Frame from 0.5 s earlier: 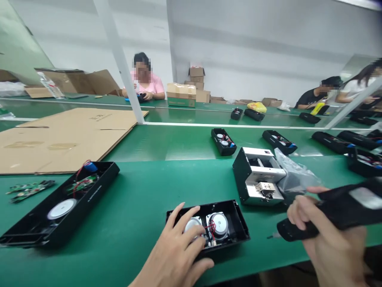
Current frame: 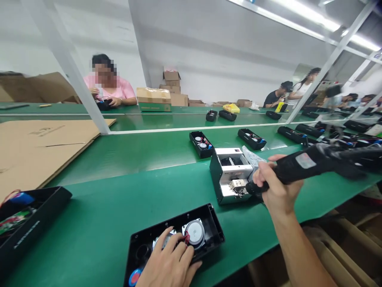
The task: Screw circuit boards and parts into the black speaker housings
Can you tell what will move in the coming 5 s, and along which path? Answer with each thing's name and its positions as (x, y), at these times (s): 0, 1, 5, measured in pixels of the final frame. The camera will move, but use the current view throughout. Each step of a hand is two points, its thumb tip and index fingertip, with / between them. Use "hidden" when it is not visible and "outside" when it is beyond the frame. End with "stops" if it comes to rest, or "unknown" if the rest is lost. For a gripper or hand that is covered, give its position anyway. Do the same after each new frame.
black electric screwdriver: (289, 168) (267, 221) hidden
black speaker housing: (173, 243) (169, 248) (120, 149)
black speaker housing: (27, 223) (27, 223) (18, 253)
green circuit board: (15, 221) (15, 221) (15, 241)
left hand: (195, 256)/(190, 260) (203, 257)/(191, 263) (73, 274)/(73, 253)
right hand: (259, 163)/(271, 162) (221, 220)/(228, 215) unknown

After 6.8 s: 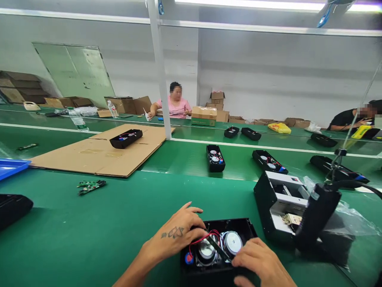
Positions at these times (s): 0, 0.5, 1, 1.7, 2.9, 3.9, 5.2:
black speaker housing: (218, 249) (216, 254) (215, 253) (219, 249) (222, 231) (218, 229) (220, 239)
green circuit board: (217, 247) (215, 240) (214, 237) (213, 269) hidden hidden hidden
left hand: (204, 233)/(207, 238) (203, 224)/(198, 244) (195, 233)/(193, 242) (202, 262)/(206, 255) (207, 256)/(206, 242) (207, 246)/(197, 234) (203, 261)/(201, 255)

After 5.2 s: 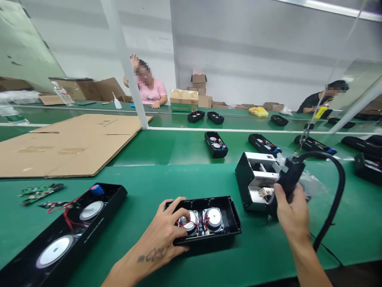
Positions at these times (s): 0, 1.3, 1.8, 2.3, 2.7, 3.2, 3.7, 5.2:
black electric screwdriver: (286, 183) hidden hidden (235, 216) (225, 209) (223, 207) (222, 206) (294, 218)
black speaker housing: (203, 222) (200, 219) (193, 222) (201, 226) (199, 226) (198, 225) (194, 225) (200, 226)
left hand: (187, 246)/(184, 241) (95, 254)/(103, 249) outside (193, 257)/(188, 248) (194, 253)/(190, 247) (192, 247)/(190, 246) (193, 248)/(192, 242) (218, 237)/(211, 241)

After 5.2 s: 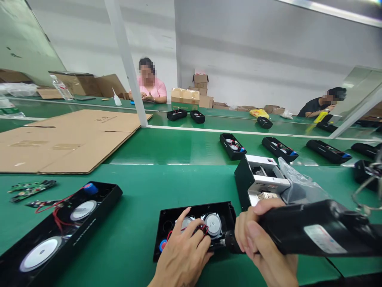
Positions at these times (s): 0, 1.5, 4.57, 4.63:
black electric screwdriver: (298, 229) (265, 221) (287, 200) (287, 200)
black speaker housing: (197, 230) (194, 227) (194, 146) (194, 146)
left hand: (215, 243)/(207, 247) (213, 241)/(209, 239) (126, 211)/(128, 196) (124, 211)/(124, 197)
right hand: (253, 217)/(259, 216) (232, 216)/(239, 213) unknown

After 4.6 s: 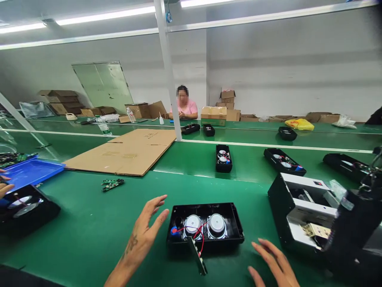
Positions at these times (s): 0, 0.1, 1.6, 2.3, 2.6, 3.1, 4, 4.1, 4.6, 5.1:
black speaker housing: (205, 226) (205, 226) (224, 251) (221, 260) (225, 262) (226, 261) (225, 259) (225, 258) (225, 256) (220, 239)
green circuit board: (197, 255) (197, 255) (213, 238) (208, 269) (208, 275) (207, 275) (208, 278) (209, 277) hidden hidden
left hand: (168, 210)/(168, 198) (165, 210)/(165, 199) (196, 240)/(196, 255) outside/(198, 271) (189, 284)/(199, 269) (189, 276)/(200, 272) (192, 273)/(204, 269) (192, 273)/(205, 270) (201, 276)/(206, 272) (205, 265)/(200, 245)

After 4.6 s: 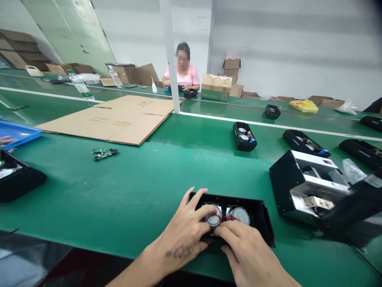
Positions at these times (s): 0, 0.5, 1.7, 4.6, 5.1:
black electric screwdriver: (352, 209) (352, 209) (352, 209) hidden outside
black speaker housing: (230, 221) (226, 209) (232, 209) hidden (241, 207)
left hand: (206, 236)/(211, 234) (213, 230)/(207, 212) (213, 231)/(209, 220) unknown
right hand: (231, 243)/(218, 241) (225, 218)/(219, 215) (249, 208)/(244, 192) unknown

